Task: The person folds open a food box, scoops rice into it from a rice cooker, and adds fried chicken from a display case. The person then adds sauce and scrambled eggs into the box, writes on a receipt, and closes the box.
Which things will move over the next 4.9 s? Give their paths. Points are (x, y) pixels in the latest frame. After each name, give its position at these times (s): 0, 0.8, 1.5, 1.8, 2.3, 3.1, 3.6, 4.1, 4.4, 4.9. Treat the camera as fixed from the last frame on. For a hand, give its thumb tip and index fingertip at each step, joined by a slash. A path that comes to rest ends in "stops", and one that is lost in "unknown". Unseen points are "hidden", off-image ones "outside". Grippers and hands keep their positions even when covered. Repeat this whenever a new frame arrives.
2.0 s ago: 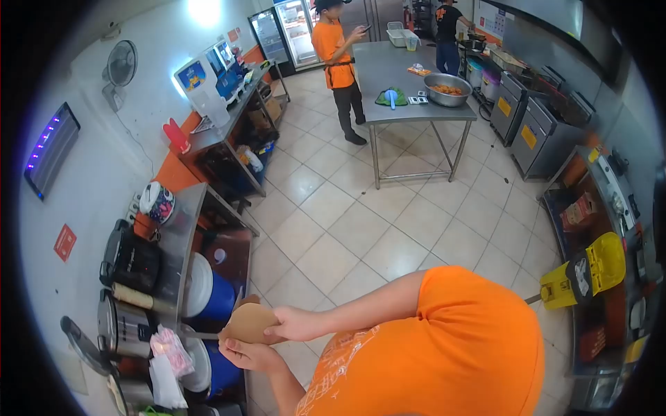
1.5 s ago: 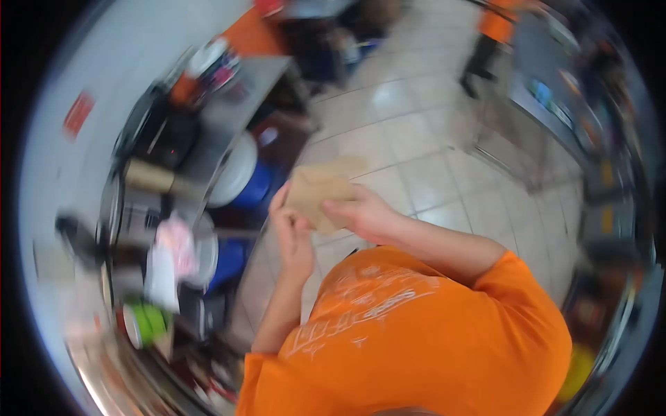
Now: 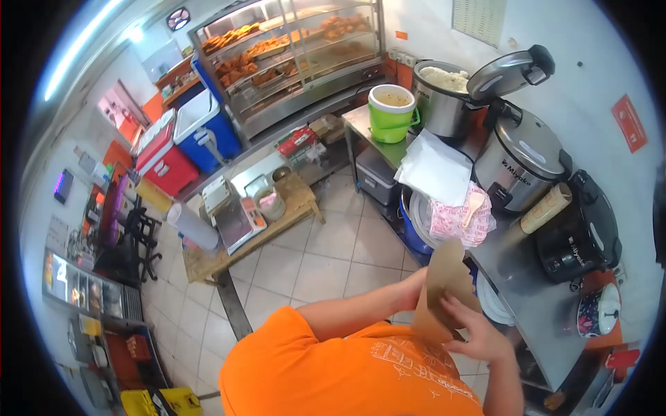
brown paper food box: (445, 291) (508, 261) (539, 236) (525, 231) (517, 223) (534, 204) (552, 246) (560, 255) (559, 247) (551, 226)
left hand: (454, 260)/(472, 271) (502, 247)/(506, 240) (532, 223)/(538, 215) (523, 214)/(526, 213) (515, 219)/(527, 214) (531, 188)/(527, 190) (543, 245)/(550, 231) (552, 258)/(559, 237) (555, 242)/(557, 226) (539, 230)/(559, 206)
right hand: (447, 342)/(446, 301) (509, 250)/(499, 249) (542, 230)/(534, 226) (529, 229)/(523, 227) (512, 228)/(511, 225) (531, 206)/(529, 203) (555, 248)/(549, 242) (565, 257)/(557, 250) (564, 249)/(556, 243) (551, 222)/(544, 223)

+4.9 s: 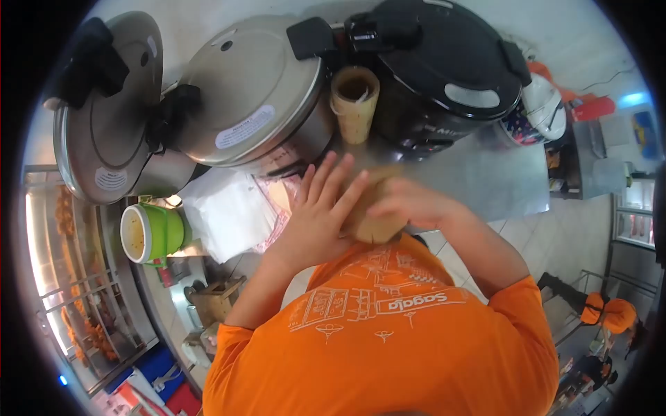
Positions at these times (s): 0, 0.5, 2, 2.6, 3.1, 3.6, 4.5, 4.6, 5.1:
brown paper food box: (375, 206) (323, 215) (336, 226) (224, 288) (270, 231) (398, 168) (349, 156) (354, 152) (374, 144)
black rice cooker lid: (450, 54) (447, 51) (577, 64) stops
white rice paddle: (279, 194) (279, 194) (279, 194) (285, 196) (349, 238) (452, 53) (447, 54) (443, 59) (438, 67)
left hand: (360, 233)/(358, 168) (335, 263)/(283, 203) (365, 238)/(315, 237) (257, 288)/(215, 309) (294, 245)/(237, 254) (410, 212)/(363, 159) (370, 193)/(315, 153) (374, 190)/(321, 148) (392, 183)/(338, 139)
right hand: (368, 201)/(361, 198) (393, 20)/(354, 8) (461, 192)/(456, 185) (294, 213)/(292, 199) (377, 227)/(375, 214) (465, 44)/(465, 43) (456, 45)/(460, 45) (452, 52)/(455, 52) (438, 67)/(440, 71)

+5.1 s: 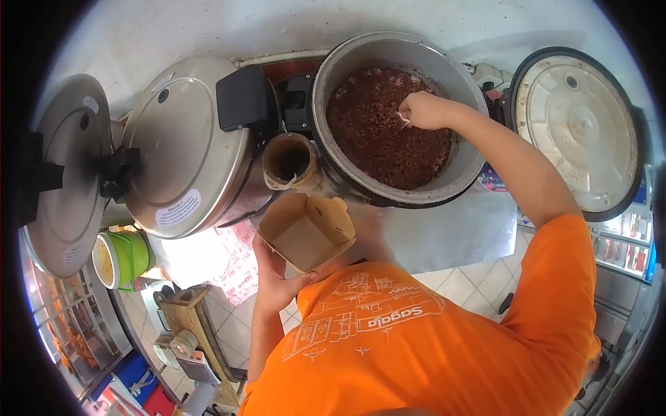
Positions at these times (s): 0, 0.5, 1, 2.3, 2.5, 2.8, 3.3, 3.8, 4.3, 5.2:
brown paper food box: (306, 231) (301, 237) (319, 208) (256, 216) (245, 220) (249, 215) (275, 222) (336, 226) (330, 251) (298, 256)
white rice paddle: (405, 118) (411, 127) (442, 103) (419, 132) (403, 101) (364, 101) (381, 95) (418, 212) (324, 315) (281, 329)
left hand: (318, 277)/(270, 221) (317, 285)/(262, 229) (329, 262)/(274, 197) (278, 267)/(264, 239) (264, 266)/(247, 235) (268, 260)/(250, 231) (284, 272)/(263, 232) (336, 277)/(296, 206) (337, 290)/(304, 234) (308, 303)/(272, 248)
right hand: (404, 117)/(408, 119) (409, 118)/(414, 126) (461, 92)/(457, 98) (453, 110)/(465, 111) (421, 96)/(430, 94) (382, 98)/(387, 100) (402, 90)/(403, 99) (455, 181)/(463, 179) (372, 288)/(380, 286) (371, 323)/(377, 319)

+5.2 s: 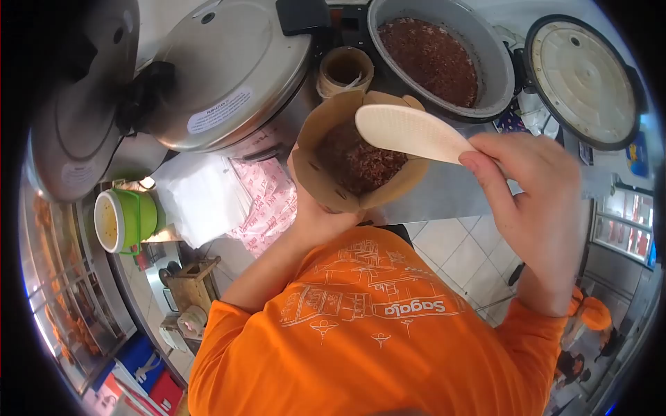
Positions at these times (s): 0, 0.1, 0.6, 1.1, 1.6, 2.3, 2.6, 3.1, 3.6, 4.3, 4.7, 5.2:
brown paper food box: (359, 154) (359, 154) (366, 200) (407, 276) (325, 373) outside outside outside outside outside (149, 408) (108, 373)
black rice cooker lid: (583, 81) (583, 81) (583, 81) (585, 72) (433, 33) hidden hidden hidden hidden hidden hidden hidden
white rice paddle: (418, 133) (465, 122) (424, 172) (424, 172) (424, 172) hidden hidden hidden hidden hidden hidden hidden
left hand: (368, 211)/(329, 148) (370, 212)/(342, 165) (378, 239)/(343, 216) (419, 290)/(371, 284) (368, 361)/(335, 367) outside outside outside outside outside (158, 409)/(148, 405) (116, 375)/(107, 370)
right hand: (488, 152)/(493, 147) (504, 153)/(502, 152) (464, 164)/(461, 160) (621, 72)/(612, 58) (406, 1)/outside outside outside outside outside (173, 412)/(173, 410) (142, 399)/(145, 398) (132, 365)/(133, 358)

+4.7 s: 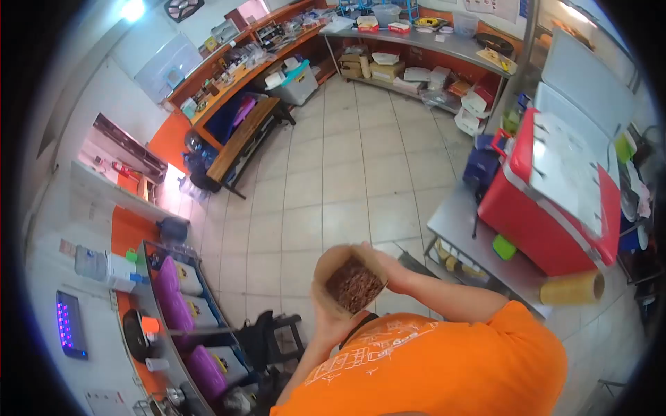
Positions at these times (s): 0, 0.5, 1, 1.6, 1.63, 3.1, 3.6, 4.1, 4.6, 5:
brown paper food box: (350, 282) (335, 115) (379, 50) (441, 20) (444, 20) (463, 47) stops
sliding glass door of the display case: hidden hidden (532, 49) (543, 58) (543, 57) hidden hidden hidden hidden hidden
left hand: (368, 312)/(333, 274) (338, 145)/(317, 116) (382, 69)/(363, 51) (437, 34)/(431, 19) (441, 34)/(436, 18) (428, 44)/(430, 39) (373, 51)/(378, 46) (378, 39)/(382, 39) (395, 29)/(396, 30) (404, 38)/(405, 39)
right hand: (366, 243)/(347, 254) (388, 193)/(391, 195) (476, 87)/(481, 79) (554, 51)/(557, 36) (552, 49)/(556, 35) (470, 92)/(469, 96) (435, 82)/(437, 86) (408, 116)/(407, 121) (404, 87)/(404, 92) (378, 95)/(379, 100)

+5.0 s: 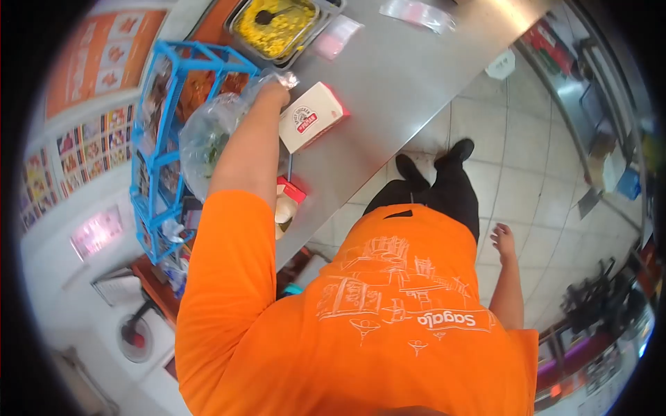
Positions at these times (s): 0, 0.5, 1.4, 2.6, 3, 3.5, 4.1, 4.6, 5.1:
small clear plastic bag: (277, 81) (268, 88) (643, 142) hidden hidden hidden hidden hidden hidden
left hand: (282, 98)/(279, 94) (277, 88)/(267, 85) (633, 140)/(640, 145) unknown
right hand: (496, 229)/(495, 225) (491, 267)/(488, 269) (632, 131)/(627, 121) unknown

